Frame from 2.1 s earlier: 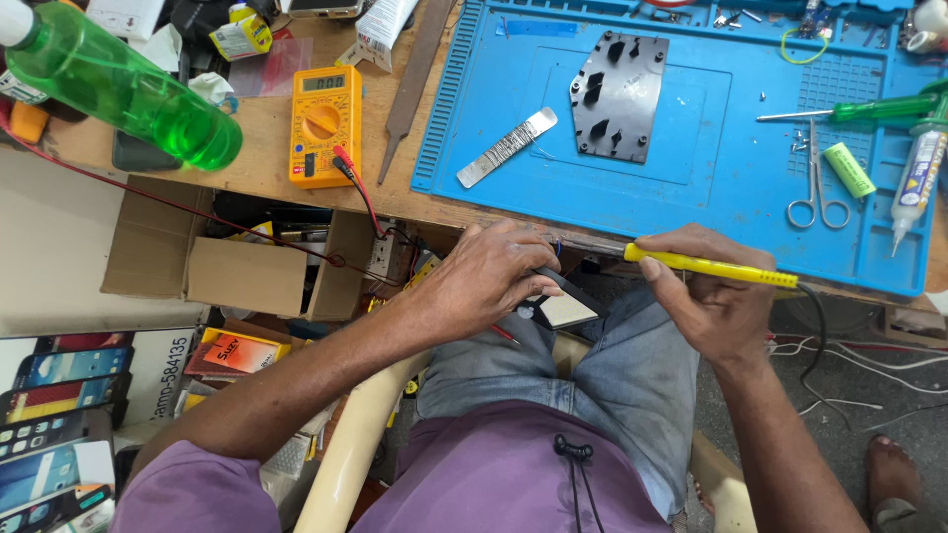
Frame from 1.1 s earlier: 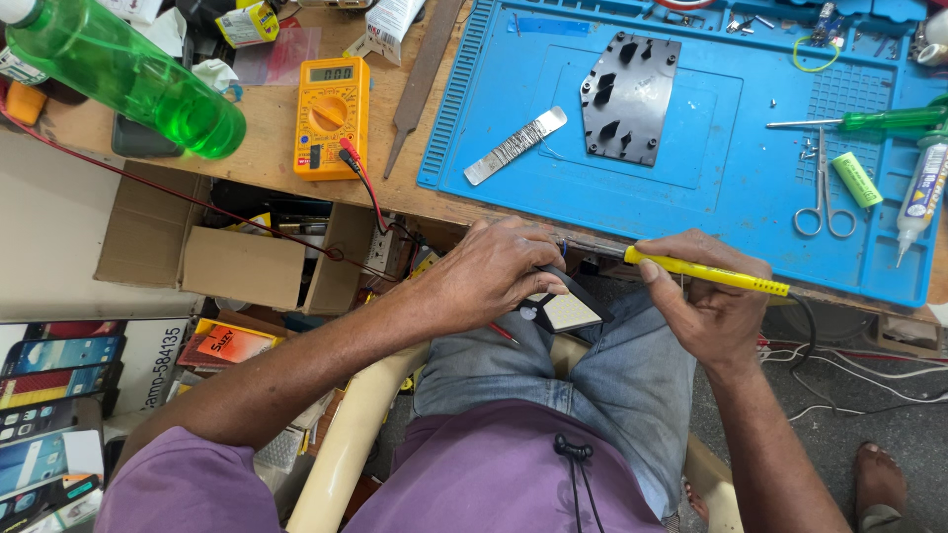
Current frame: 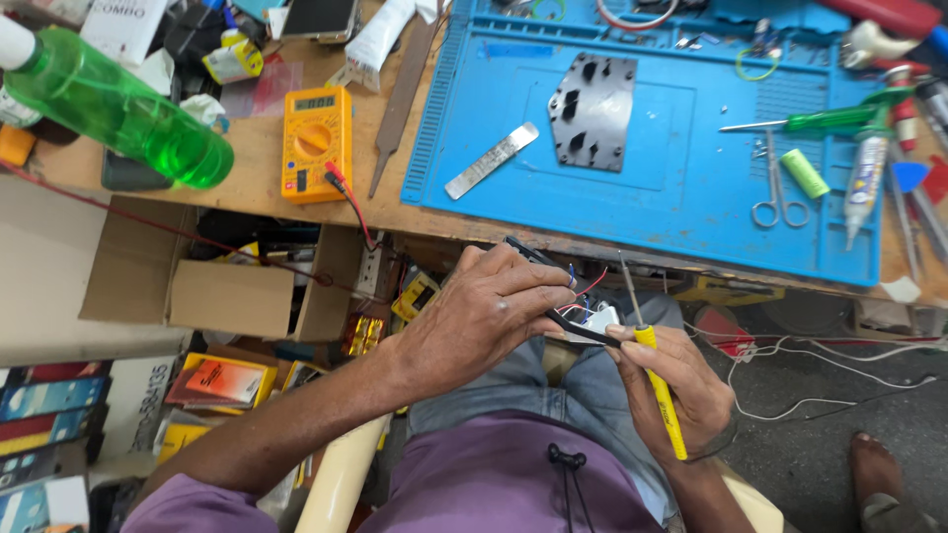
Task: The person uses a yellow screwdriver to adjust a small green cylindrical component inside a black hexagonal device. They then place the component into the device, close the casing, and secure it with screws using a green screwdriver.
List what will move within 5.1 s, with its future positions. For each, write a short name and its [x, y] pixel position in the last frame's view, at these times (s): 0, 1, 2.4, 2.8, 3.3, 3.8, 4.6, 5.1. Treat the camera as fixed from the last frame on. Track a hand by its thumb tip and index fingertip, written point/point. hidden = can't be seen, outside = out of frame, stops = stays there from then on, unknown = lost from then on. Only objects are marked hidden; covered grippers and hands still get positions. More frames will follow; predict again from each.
yellow soldering iron: [655, 378] [726, 299] outside outside outside hidden hidden hidden
black hexagonal device casing: [570, 308] [650, 226] [575, 175] [590, 227] [655, 228] [681, 225] [669, 225] [668, 227]
small steel scissors: [776, 190] [776, 190] [776, 190] [776, 190] [776, 190] [776, 190] [770, 225] [751, 238]
left hand: [555, 342]/[573, 299] [646, 209]/[643, 176] [561, 166]/[560, 152] [614, 206]/[603, 183] [664, 211]/[668, 206] [679, 208]/[685, 205] [676, 202]/[684, 203] [676, 194]/[679, 190]
right hand: [609, 348]/[630, 339] [678, 261]/[711, 254] outside outside outside [796, 234]/[805, 206] [783, 268]/[784, 200] [729, 271]/[734, 200]

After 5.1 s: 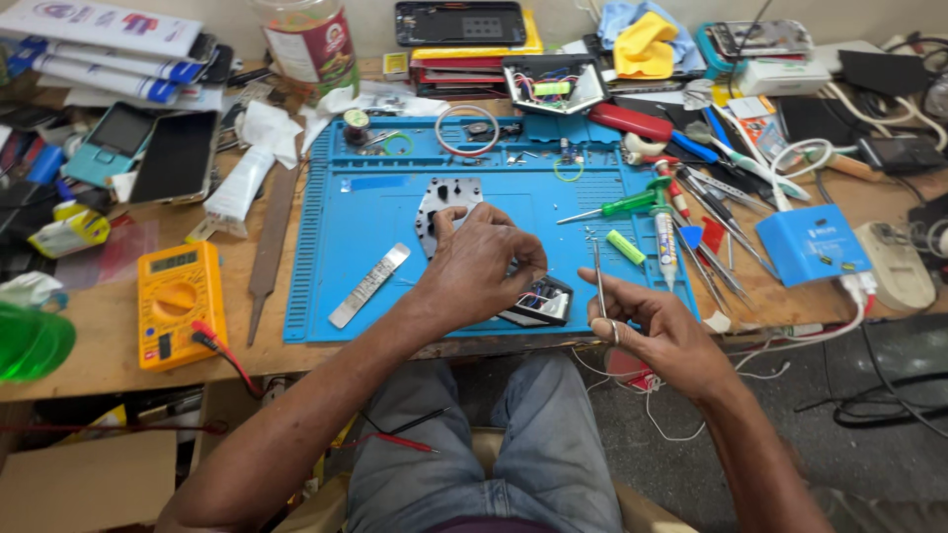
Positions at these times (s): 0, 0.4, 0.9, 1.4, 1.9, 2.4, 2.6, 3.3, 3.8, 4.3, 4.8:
small steel scissors: [601, 296] [580, 302] [576, 302] [575, 302] [571, 300] [571, 301] [572, 302] [615, 281] stops
light green cylindrical battery: [625, 247] [625, 247] [625, 247] [625, 247] [625, 247] [625, 247] [625, 247] [625, 247] [625, 247] [619, 239] [606, 242]
left hand: [536, 274]/[539, 270] [528, 272]/[533, 273] [530, 263]/[527, 275] [529, 264]/[530, 276] [526, 265]/[531, 273] [528, 267]/[531, 273] [526, 265]/[531, 274] [526, 271]/[528, 281] [534, 274]/[533, 278] [527, 269]/[533, 246] [517, 299]/[502, 254]
right hand: [591, 326]/[582, 269] [583, 339]/[554, 302] [576, 332]/[554, 305] [578, 334]/[553, 307] [574, 332]/[551, 305] [573, 331]/[550, 304] [572, 331]/[552, 304] [611, 308]/[625, 265] [549, 288]/[549, 271] [628, 269]/[631, 252] [618, 263]/[617, 236]

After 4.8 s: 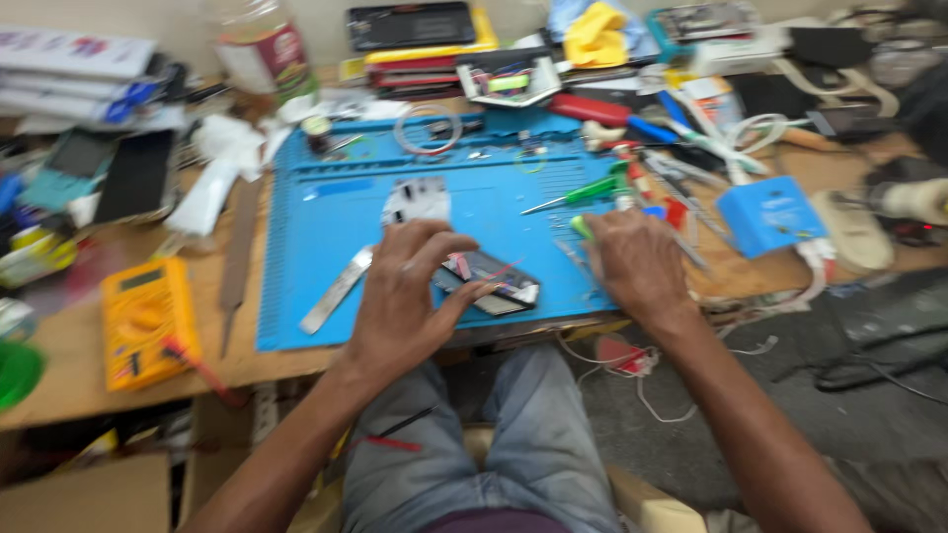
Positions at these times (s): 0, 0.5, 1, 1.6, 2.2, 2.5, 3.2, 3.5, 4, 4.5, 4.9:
black hexagonal device casing: [492, 283] [492, 282] [488, 287] [492, 293] [502, 299] stops
light green cylindrical battery: [582, 227] [567, 264] [557, 264] [531, 269] [551, 267] [526, 239] [534, 255] [525, 263] [527, 258] stops
left hand: [488, 286]/[470, 244] [473, 308]/[502, 298] [496, 279]/[493, 263] [489, 277]/[493, 270] [540, 274]/[556, 246] [527, 248]/[530, 230] [535, 264]/[540, 246] [527, 264]/[530, 244] [525, 262]/[527, 244] [535, 262]/[538, 247] [532, 261]/[536, 243]
right hand: [591, 245]/[589, 219] [564, 281]/[567, 248] [554, 283]/[558, 248] [529, 282]/[535, 261] [547, 270]/[575, 235] [584, 302]/[584, 284] [804, 327]/[812, 309] outside outside [805, 517]/[803, 511] [649, 500]/[646, 475]

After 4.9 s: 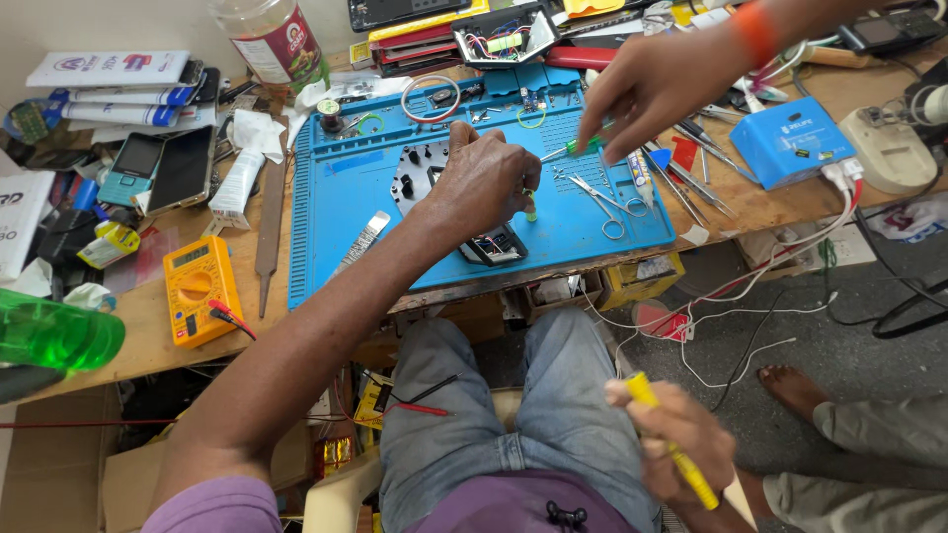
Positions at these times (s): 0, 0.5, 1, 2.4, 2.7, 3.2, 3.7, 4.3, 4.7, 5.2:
yellow soldering iron: [661, 425] [614, 427] [649, 422] [634, 281] [625, 241] [630, 235] [630, 229] [620, 231] stops
black hexagonal device casing: [492, 244] [492, 244] [492, 244] [508, 242] stops
left hand: [528, 211]/[529, 193] [530, 208]/[538, 198] [497, 219]/[491, 214] [502, 209]/[507, 210] [512, 209]/[509, 208] [510, 201]/[515, 202] stops
right hand: [652, 425]/[646, 400] [621, 430]/[614, 407] [649, 406]/[650, 381] [618, 273]/[632, 252] [610, 239]/[616, 220] [615, 243]/[620, 218] [603, 226]/[606, 216] [599, 225]/[599, 220] stops

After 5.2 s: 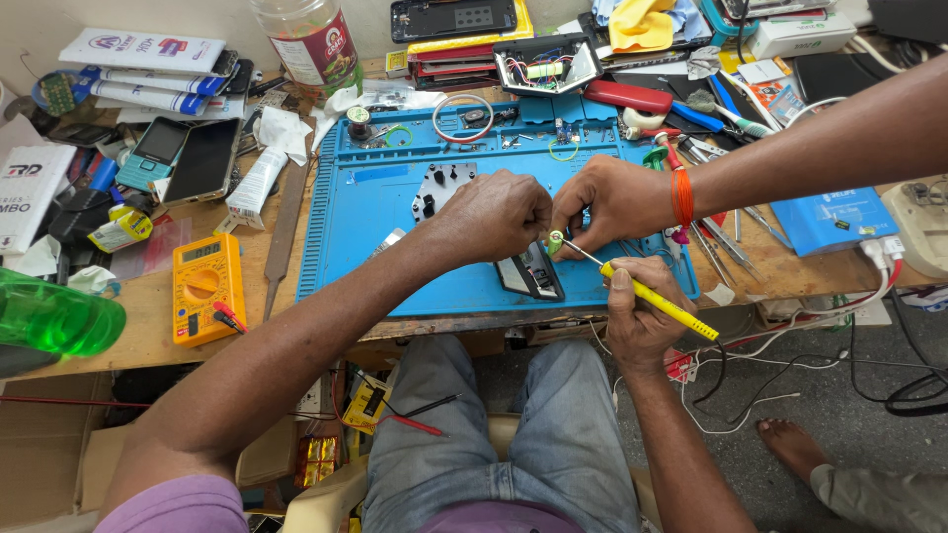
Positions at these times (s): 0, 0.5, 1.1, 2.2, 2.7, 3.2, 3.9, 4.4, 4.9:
yellow soldering iron: [646, 292] [642, 296] [639, 298] [733, 394] [711, 394] [694, 426] [646, 336] [575, 218] [585, 212]
left hand: [526, 228]/[533, 236] [523, 227]/[532, 237] [527, 228]/[535, 237] [530, 228]/[536, 230] [530, 215]/[532, 214] [527, 234]/[537, 217] [533, 249]/[539, 224] [538, 249]/[519, 248] [529, 239]/[530, 179]
right hand: [620, 269]/[620, 264] [619, 273]/[617, 267] [618, 275]/[615, 267] [549, 255]/[549, 238] [556, 247]/[551, 232] [554, 254]/[549, 239] [603, 296]/[618, 279] [538, 230]/[555, 173] [555, 244]/[553, 181]

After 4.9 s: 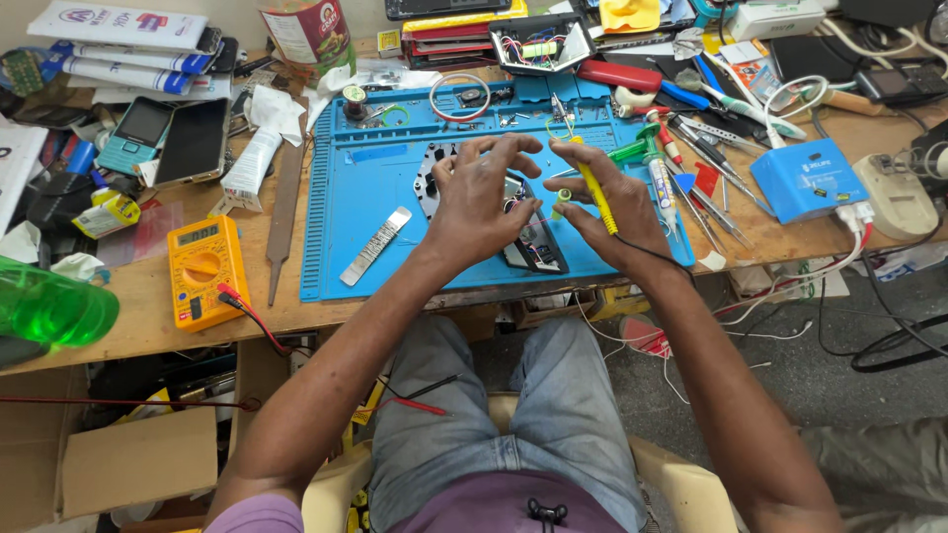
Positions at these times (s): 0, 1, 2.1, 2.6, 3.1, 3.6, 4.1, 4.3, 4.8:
yellow soldering iron: [590, 178] [668, 395] [684, 450] [758, 434] [769, 457] [800, 444] [667, 295] [612, 225] [660, 341]
flux syringe with green plunger: [661, 182] [661, 182] [661, 182] [661, 182] [673, 226] [688, 279] [584, 251] [544, 211] [502, 123]
left hand: [535, 206]/[537, 147] [559, 210]/[564, 195] [554, 208]/[557, 192] [573, 208]/[580, 191] [710, 272]/[693, 246] [648, 350]/[674, 318] [549, 296]/[517, 220] [553, 227]/[504, 122] [501, 110]/[438, 49]
right hand: [560, 211]/[560, 148] [620, 377]/[659, 348] [665, 451]/[673, 408] [741, 440]/[757, 391] [774, 433]/[767, 401] [755, 400]/[771, 359] [573, 303]/[658, 244] [538, 257]/[613, 165] [573, 217]/[554, 206]

